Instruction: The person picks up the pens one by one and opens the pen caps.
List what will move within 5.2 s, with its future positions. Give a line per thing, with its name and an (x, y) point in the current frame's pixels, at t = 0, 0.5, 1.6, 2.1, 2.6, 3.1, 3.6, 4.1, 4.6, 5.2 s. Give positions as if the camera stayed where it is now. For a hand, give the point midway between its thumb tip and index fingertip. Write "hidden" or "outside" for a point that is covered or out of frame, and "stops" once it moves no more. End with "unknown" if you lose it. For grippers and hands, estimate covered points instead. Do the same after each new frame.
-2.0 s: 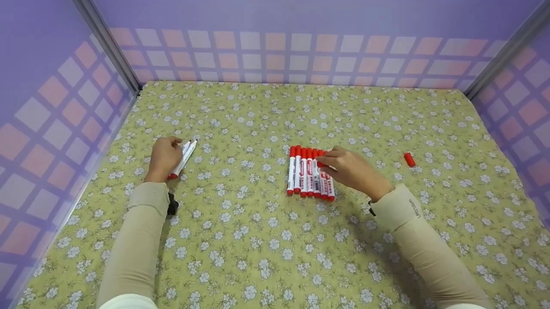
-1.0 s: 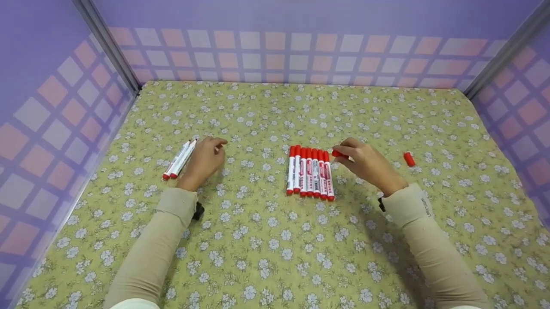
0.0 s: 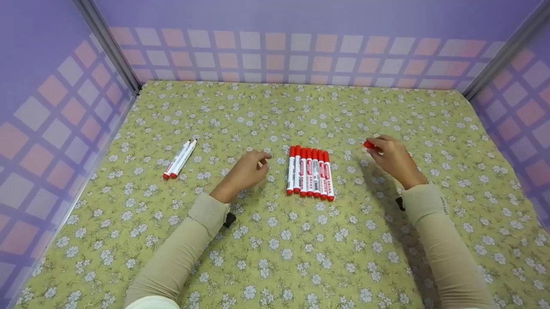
red marker cap: (369, 144) (382, 146) (413, 153) (413, 156) (414, 158) stops
left hand: (268, 158) (279, 162) (286, 162) (289, 165) (290, 163) (292, 162) (291, 162) (291, 167) (291, 164) (288, 160)
right hand: (363, 143) (377, 144) (407, 149) (409, 153) (409, 154) (409, 152) (412, 150) (411, 147) (406, 145) (387, 142)

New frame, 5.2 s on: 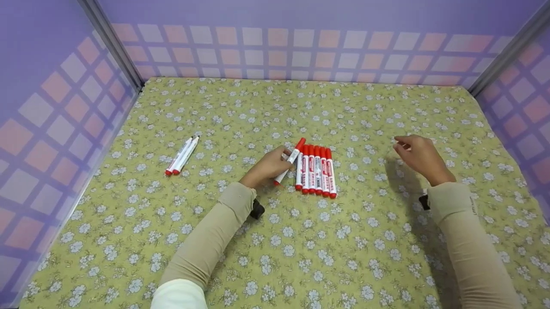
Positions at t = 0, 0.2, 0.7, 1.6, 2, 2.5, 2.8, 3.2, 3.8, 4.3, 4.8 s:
white marker with red end: (290, 161) (289, 156) (295, 152) (302, 153) (303, 152) (302, 151) (300, 151) (301, 154) stops
red marker cap: (301, 143) (305, 142) (317, 145) (324, 151) (323, 151) (321, 152) (319, 152) stops
left hand: (290, 157) (290, 153) (299, 148) (310, 150) (311, 149) (312, 148) (311, 152) stops
right hand: (390, 139) (381, 139) (357, 140) (319, 150) (316, 151) (313, 151) (314, 154) stops

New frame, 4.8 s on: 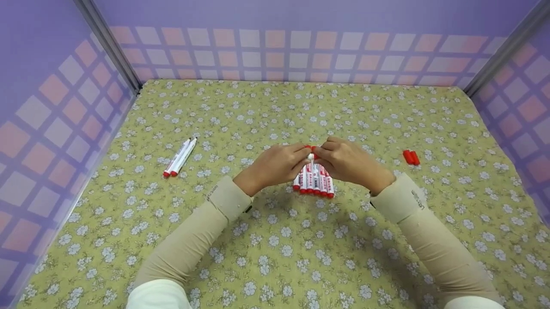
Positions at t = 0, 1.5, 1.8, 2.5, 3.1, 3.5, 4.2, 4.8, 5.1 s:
white marker with red end: (299, 156) (244, 140) (228, 135) (197, 133) (178, 140) (174, 148) (174, 151) (175, 152) (171, 157)
left hand: (308, 156) (256, 137) (239, 132) (201, 127) (180, 132) (174, 139) stops

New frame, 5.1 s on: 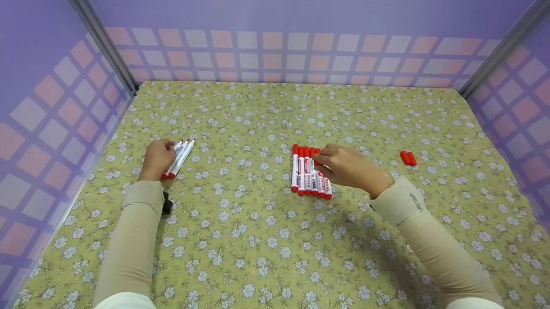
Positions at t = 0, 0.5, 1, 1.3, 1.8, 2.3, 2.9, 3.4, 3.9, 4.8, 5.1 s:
red marker cap: (316, 161) (319, 156) (331, 148) (340, 142) (359, 137) (377, 133) (399, 135) (410, 142) (415, 148) (419, 156) (419, 157)
left hand: (172, 144) (182, 138) (207, 138) (225, 141) (249, 149) (272, 162) (290, 177) (295, 185) stops
right hand: (314, 165) (314, 155) (325, 147) (334, 140) (352, 135) (370, 132) (391, 132) (404, 139) (410, 145) (414, 153) (414, 152)

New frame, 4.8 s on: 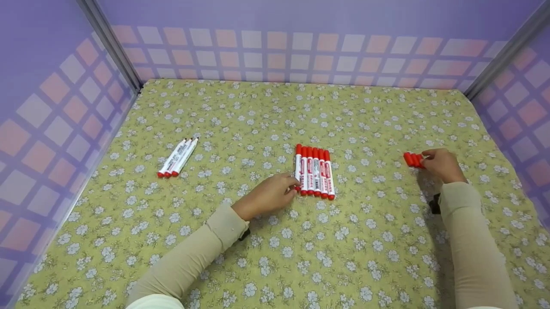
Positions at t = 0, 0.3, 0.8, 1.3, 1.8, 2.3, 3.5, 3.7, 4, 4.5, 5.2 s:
white marker with red end: (298, 168) (298, 168) (298, 168) (298, 168) (298, 168) (297, 168) (289, 161) (287, 159) (289, 156) (293, 154) (301, 157)
red marker cap: (299, 149) (299, 149) (299, 149) (299, 149) (299, 149) (298, 149) (301, 145) (302, 146) (306, 148) (311, 151) (321, 156)
left hand: (296, 187) (295, 184) (294, 173) (295, 168) (302, 162) (300, 162) (291, 155) (291, 153) (291, 153) (299, 152) (308, 155)
right hand: (418, 154) (417, 153) (417, 151) (417, 149) (418, 148) (416, 148) (410, 142) (404, 139) (388, 137) (354, 141) (316, 153)

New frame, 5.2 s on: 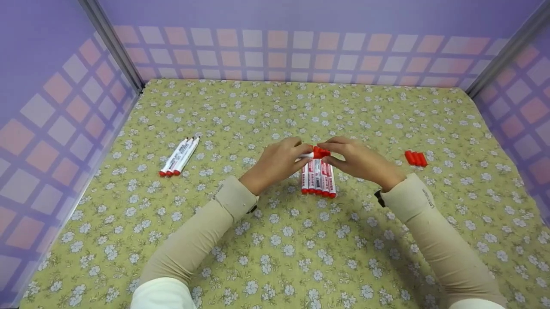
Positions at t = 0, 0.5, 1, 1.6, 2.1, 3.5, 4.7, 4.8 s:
white marker with red end: (302, 155) (302, 158) (303, 160) (301, 164) (301, 164) (280, 157) (208, 138) (202, 139)
left hand: (309, 154) (310, 155) (310, 158) (311, 160) (311, 161) (288, 156) (215, 132) (210, 131)
right hand: (317, 152) (309, 156) (312, 160) (314, 162) stops

